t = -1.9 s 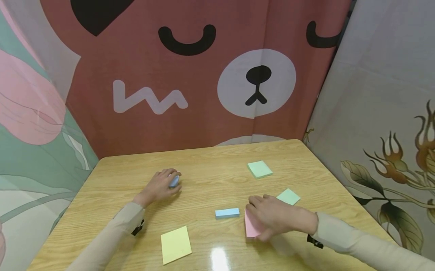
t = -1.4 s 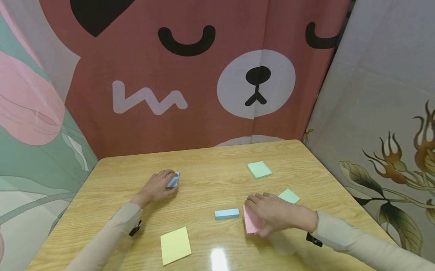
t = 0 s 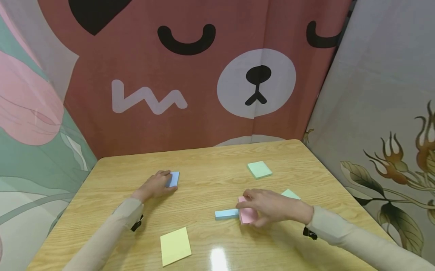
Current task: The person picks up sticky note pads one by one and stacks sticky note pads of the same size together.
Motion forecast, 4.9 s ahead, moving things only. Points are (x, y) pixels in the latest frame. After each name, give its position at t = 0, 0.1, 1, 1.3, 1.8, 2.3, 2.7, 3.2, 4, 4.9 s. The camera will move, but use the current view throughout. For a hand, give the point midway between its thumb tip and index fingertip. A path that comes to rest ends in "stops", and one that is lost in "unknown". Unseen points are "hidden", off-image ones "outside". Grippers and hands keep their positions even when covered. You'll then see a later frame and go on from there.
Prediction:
pink sticky note pad: (248, 210) (249, 209) (246, 205) (244, 202) (242, 200) (240, 200) (240, 199) (240, 198) (238, 195) (233, 194)
right hand: (245, 217) (246, 216) (243, 211) (240, 210) (238, 207) (237, 206) (237, 206) (237, 204) (234, 201) (228, 199)

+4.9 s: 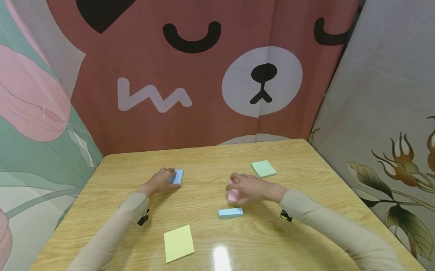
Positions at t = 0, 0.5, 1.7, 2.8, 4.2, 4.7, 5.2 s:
pink sticky note pad: (237, 193) (232, 194) (231, 196) stops

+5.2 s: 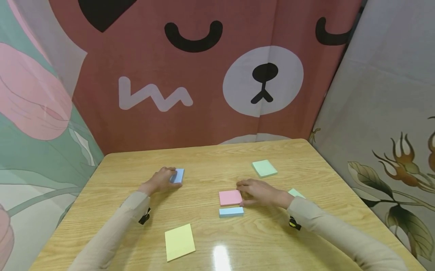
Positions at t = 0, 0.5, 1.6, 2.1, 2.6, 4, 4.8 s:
left hand: (181, 179) (181, 178) (179, 177) (180, 178) (181, 178) (181, 176) (171, 169)

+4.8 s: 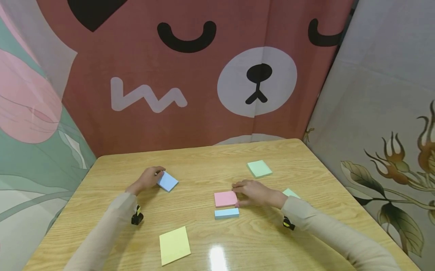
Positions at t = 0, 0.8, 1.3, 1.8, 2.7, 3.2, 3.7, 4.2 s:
blue square sticky note pad: (167, 181) (166, 183) (165, 185) (165, 185) (169, 184) (172, 186) (175, 188) (180, 189)
left hand: (166, 171) (164, 175) (163, 178) (162, 179) (165, 179) (167, 182) (172, 184) (175, 185)

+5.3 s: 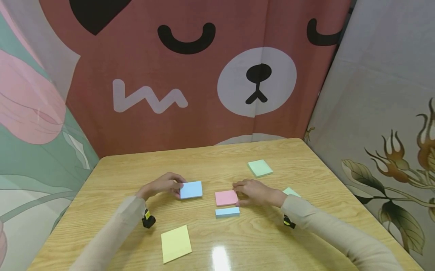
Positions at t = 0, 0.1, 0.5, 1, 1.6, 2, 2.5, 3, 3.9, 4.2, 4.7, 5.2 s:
blue square sticky note pad: (191, 190) (192, 190) (198, 188) (203, 189) (208, 189) (210, 192) (210, 192) (213, 195) (217, 196) (217, 196) (220, 196) (223, 196)
left hand: (187, 185) (188, 185) (193, 184) (198, 185) (204, 185) (205, 187) (205, 190) (207, 191) (210, 194) (209, 193) (213, 195) (216, 193)

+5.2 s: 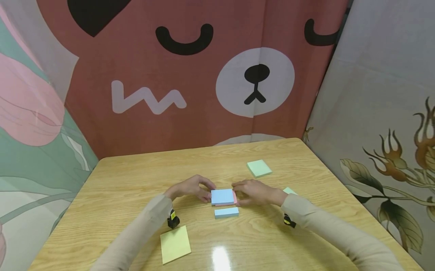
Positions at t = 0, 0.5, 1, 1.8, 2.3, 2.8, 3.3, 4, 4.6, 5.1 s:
left hand: (215, 193) (216, 196) (219, 196) (222, 199) (222, 198) (222, 198) (222, 198) (218, 192) (207, 194) (214, 196)

